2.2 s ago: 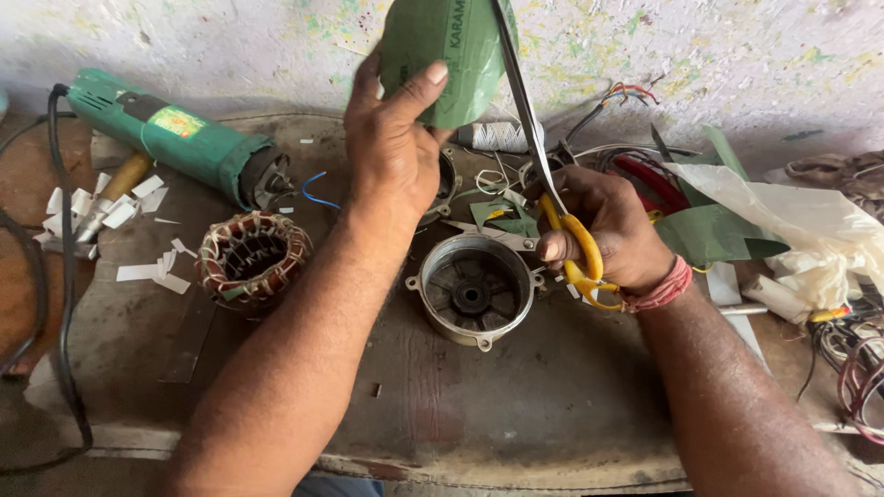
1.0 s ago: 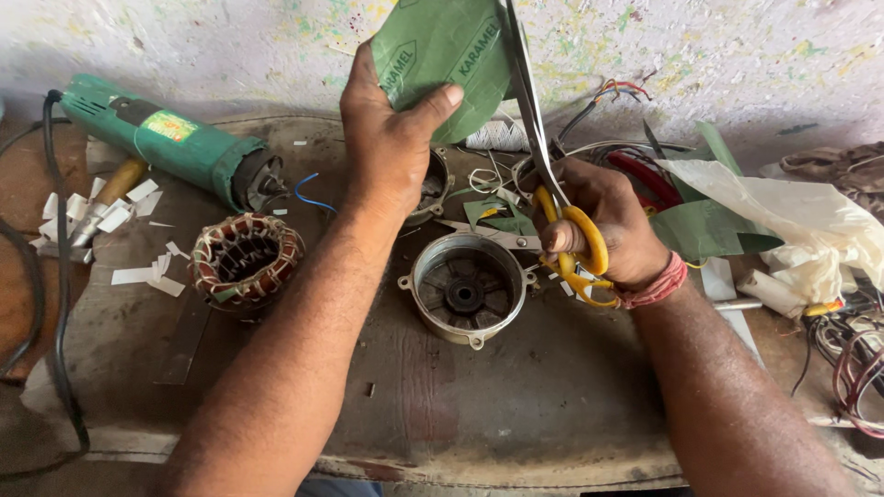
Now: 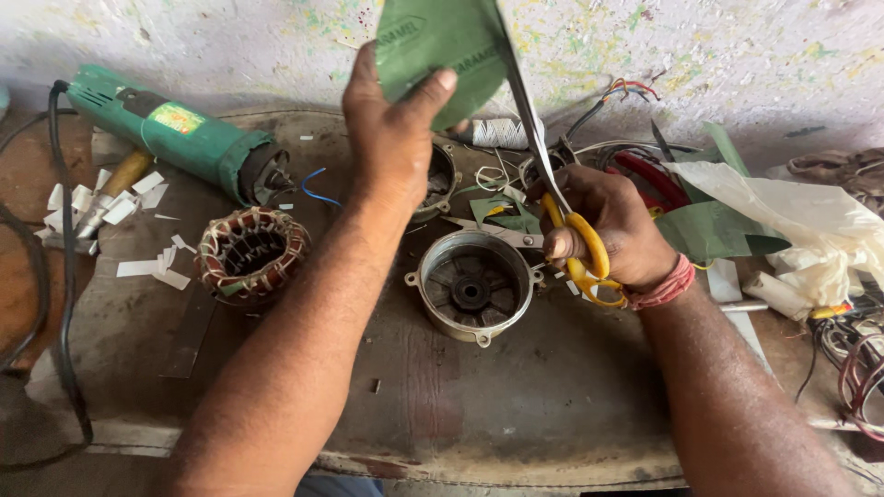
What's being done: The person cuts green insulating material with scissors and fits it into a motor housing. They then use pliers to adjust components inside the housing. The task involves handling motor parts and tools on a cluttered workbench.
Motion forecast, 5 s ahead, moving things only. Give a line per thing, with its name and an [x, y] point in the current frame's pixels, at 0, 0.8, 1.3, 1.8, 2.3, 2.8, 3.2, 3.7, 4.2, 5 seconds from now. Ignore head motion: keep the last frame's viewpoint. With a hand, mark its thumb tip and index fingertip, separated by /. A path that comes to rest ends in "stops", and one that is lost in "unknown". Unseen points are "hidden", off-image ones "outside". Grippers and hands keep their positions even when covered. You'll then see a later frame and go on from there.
round green insulation sheet: [441, 55] [444, 60] [464, 80] [453, 69] [448, 67] [425, 66] [452, 84] [454, 89] [481, 140] [504, 193]
large yellow-handled scissors: [541, 163] [551, 163] [560, 162] [551, 164] [547, 164] [538, 169] [550, 165] [555, 174] [586, 225] [651, 282]
left hand: [449, 72]/[422, 45] [449, 79]/[426, 36] [465, 108]/[453, 56] [447, 85]/[426, 53] [443, 82]/[425, 55] [421, 64]/[393, 44] [454, 88]/[433, 49] [454, 92]/[435, 49] [483, 145]/[481, 102] [499, 169]/[515, 157]
right hand: [548, 247]/[532, 196] [552, 252]/[538, 194] [576, 250]/[548, 181] [562, 251]/[537, 200] [554, 249]/[536, 202] [541, 261]/[533, 210] [562, 252]/[539, 198] [562, 263]/[546, 207] [596, 333]/[581, 262] [669, 343]/[695, 313]

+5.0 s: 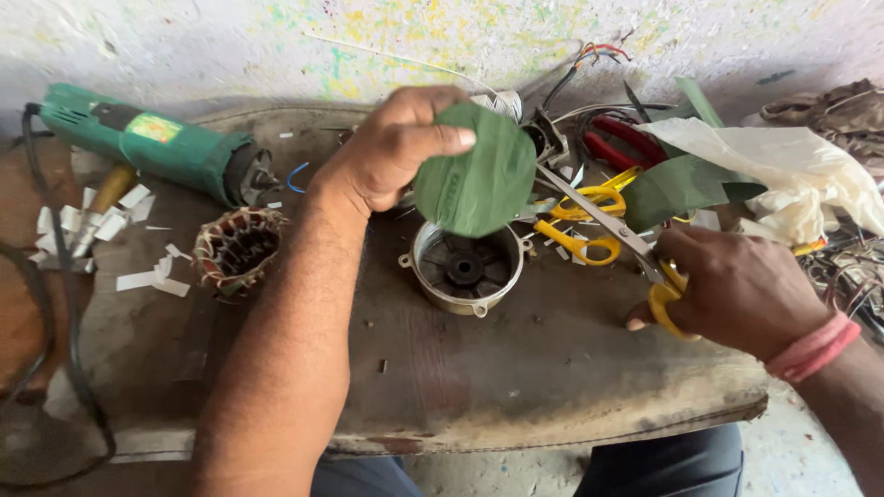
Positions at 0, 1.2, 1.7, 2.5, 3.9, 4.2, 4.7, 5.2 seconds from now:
round green insulation sheet: [474, 168] [459, 258] [446, 253] [457, 248] stops
large yellow-handled scissors: [630, 240] [588, 243] stops
left hand: [465, 145]/[481, 132] [455, 236]/[467, 211] [434, 248]/[426, 207] [438, 236]/[418, 215] [436, 321]/[440, 298] [440, 317]/[441, 304] [452, 312]/[445, 296] [455, 316]/[451, 288]
right hand: [654, 298]/[676, 266] [500, 328]/[490, 257] [469, 343]/[466, 283] [462, 325]/[459, 300] [510, 326]/[463, 258] [485, 314]/[481, 275] [478, 322]/[452, 254] [493, 309]/[471, 245]

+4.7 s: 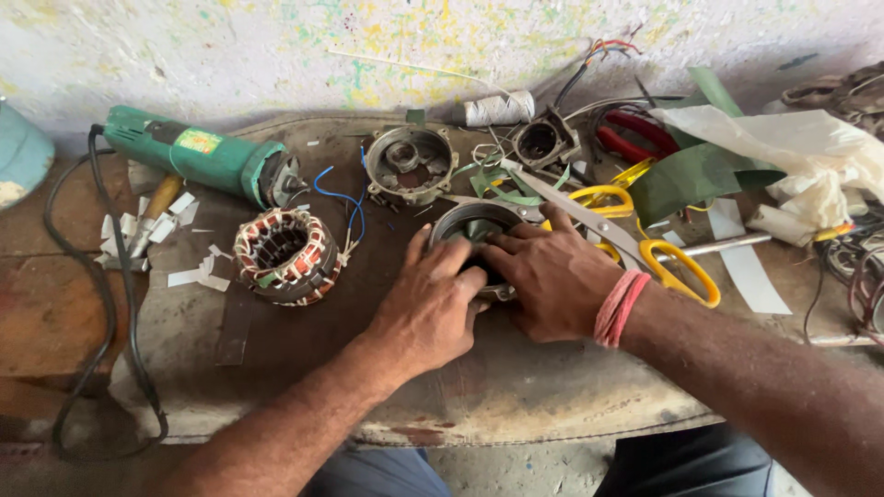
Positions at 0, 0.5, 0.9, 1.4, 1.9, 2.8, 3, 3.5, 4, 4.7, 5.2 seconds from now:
round green insulation sheet: [481, 239] [479, 243] [495, 254] [493, 252] [495, 254] [486, 253] [485, 252] [488, 255] [479, 243] stops
left hand: [480, 305]/[473, 290] [484, 309]/[480, 282] [485, 322]/[482, 248] [495, 319]/[480, 251] [478, 323]/[470, 254] [476, 319]/[464, 296] [475, 315]/[465, 289] [477, 317]/[481, 279] [474, 311]/[474, 285] stops
right hand: [506, 314]/[480, 249] [520, 301]/[497, 238] [524, 313]/[517, 264] [530, 310]/[522, 278] [528, 314]/[525, 289] [527, 308]/[505, 294] [527, 310]/[504, 276] [533, 310]/[507, 270] [511, 314]/[487, 248] [488, 305]/[469, 239] [525, 301]/[523, 263]

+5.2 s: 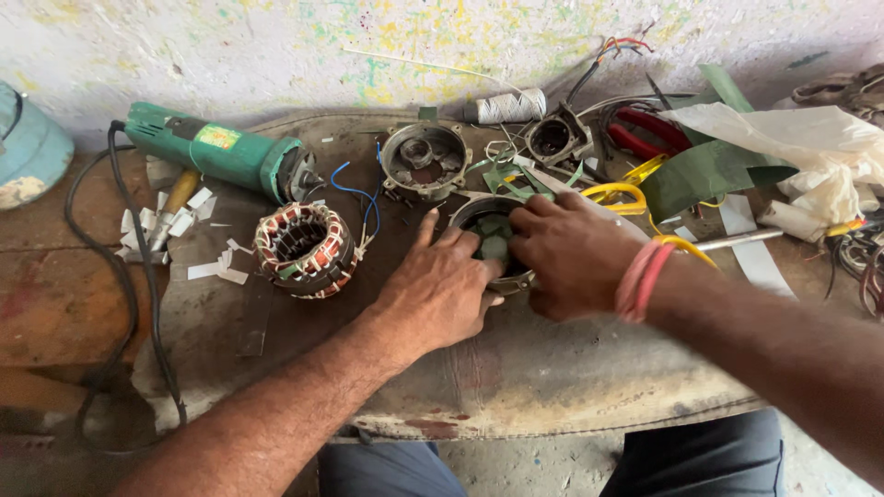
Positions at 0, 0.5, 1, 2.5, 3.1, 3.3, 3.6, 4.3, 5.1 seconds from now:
round green insulation sheet: [492, 242] [492, 242] [500, 243] [504, 252] [525, 245] [523, 247] [520, 251] [513, 260] [505, 253]
round metal motor housing cup: [493, 244] [499, 248] [501, 246] [504, 249] [510, 246] [511, 245] [512, 247] [518, 257] [508, 253]
left hand: [494, 302]/[484, 281] [493, 302]/[496, 279] [498, 303]/[497, 278] [478, 239]/[477, 212] [509, 259]/[501, 235] [513, 242]/[511, 230] [513, 243]/[518, 232] [500, 228]/[498, 224] [467, 223]/[478, 205]
right hand: [540, 293]/[538, 256] [513, 259]/[497, 204] [513, 231]/[496, 210] [560, 237]/[569, 200] [517, 319]/[553, 209] [517, 314]/[551, 208] [518, 308]/[553, 207] [553, 303]/[554, 272] [539, 331]/[548, 262]

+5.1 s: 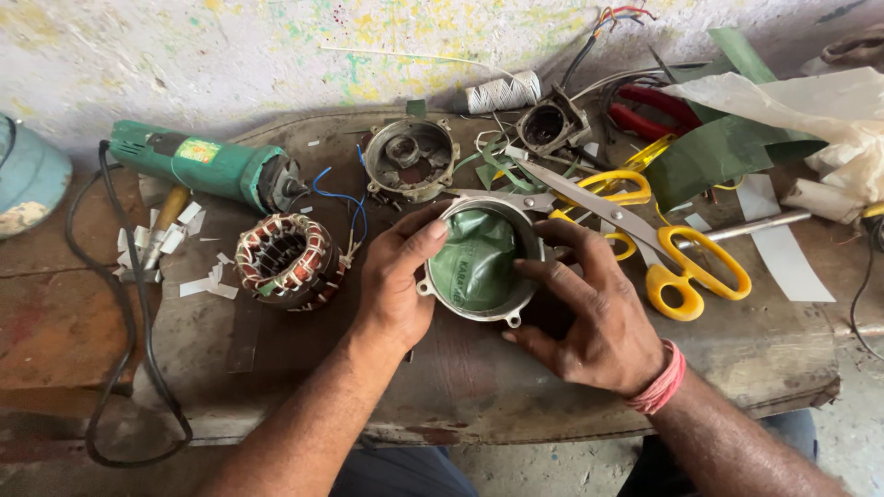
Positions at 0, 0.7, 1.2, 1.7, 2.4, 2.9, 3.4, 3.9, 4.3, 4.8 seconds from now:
round metal motor housing cup: [482, 258] [483, 266] [483, 263] [484, 263] [496, 261] [493, 265] [477, 282] [475, 291] [476, 290] [475, 281]
yellow screwdriver: hidden hidden hidden hidden hidden hidden hidden hidden [688, 47] [526, 166]
left hand: [437, 229]/[453, 207] [441, 254]/[450, 207] [445, 250]/[449, 204] [445, 250]/[451, 206] [460, 259]/[462, 204] [453, 278]/[461, 197] [489, 346]/[520, 292] [488, 353]/[433, 243] [485, 352]/[428, 243] [489, 343]/[431, 239]
right hand: [519, 340]/[523, 267] [498, 299]/[494, 227] [514, 262]/[508, 233] [510, 277]/[508, 247] [519, 265]/[524, 233] [524, 272]/[529, 230] [632, 193]/[640, 163] [646, 174]/[622, 153] [678, 101]/[673, 40] [535, 170]/[531, 118]

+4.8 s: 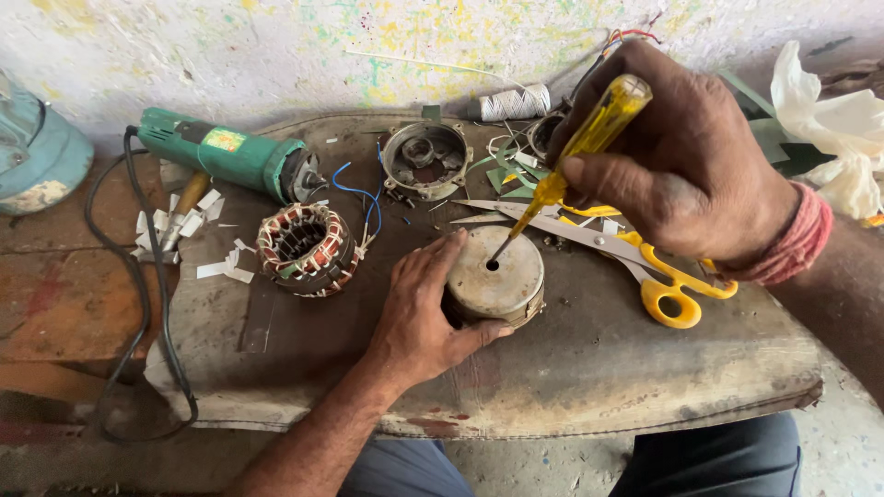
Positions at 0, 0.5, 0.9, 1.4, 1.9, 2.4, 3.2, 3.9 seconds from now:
round green insulation sheet: hidden hidden hidden [472, 238] [563, 187] [571, 202] [421, 171] [419, 99]
large yellow-handled scissors: [608, 244] [608, 244] [608, 244] [608, 244] [608, 244] [608, 244] [625, 244] [741, 155]
round metal motor housing cup: [495, 276] [499, 280] [499, 274] [465, 237] [479, 247] [478, 202] stops
yellow screwdriver: [573, 155] [492, 189] [675, 124] [629, 211] stops
left hand: [507, 334]/[456, 233] [507, 332]/[459, 231] [520, 325]/[481, 222] [407, 223]/[439, 205] [421, 207]/[463, 217] [420, 235]/[419, 245] [394, 172]/[392, 167] [416, 119]/[406, 99]
right hand: [572, 164]/[571, 118] [486, 214]/[486, 176] [652, 152]/[647, 125] [566, 294]/[546, 220] [613, 201]/[601, 192] [620, 198]/[612, 201] [678, 296]/[667, 249] [763, 258]/[750, 169]

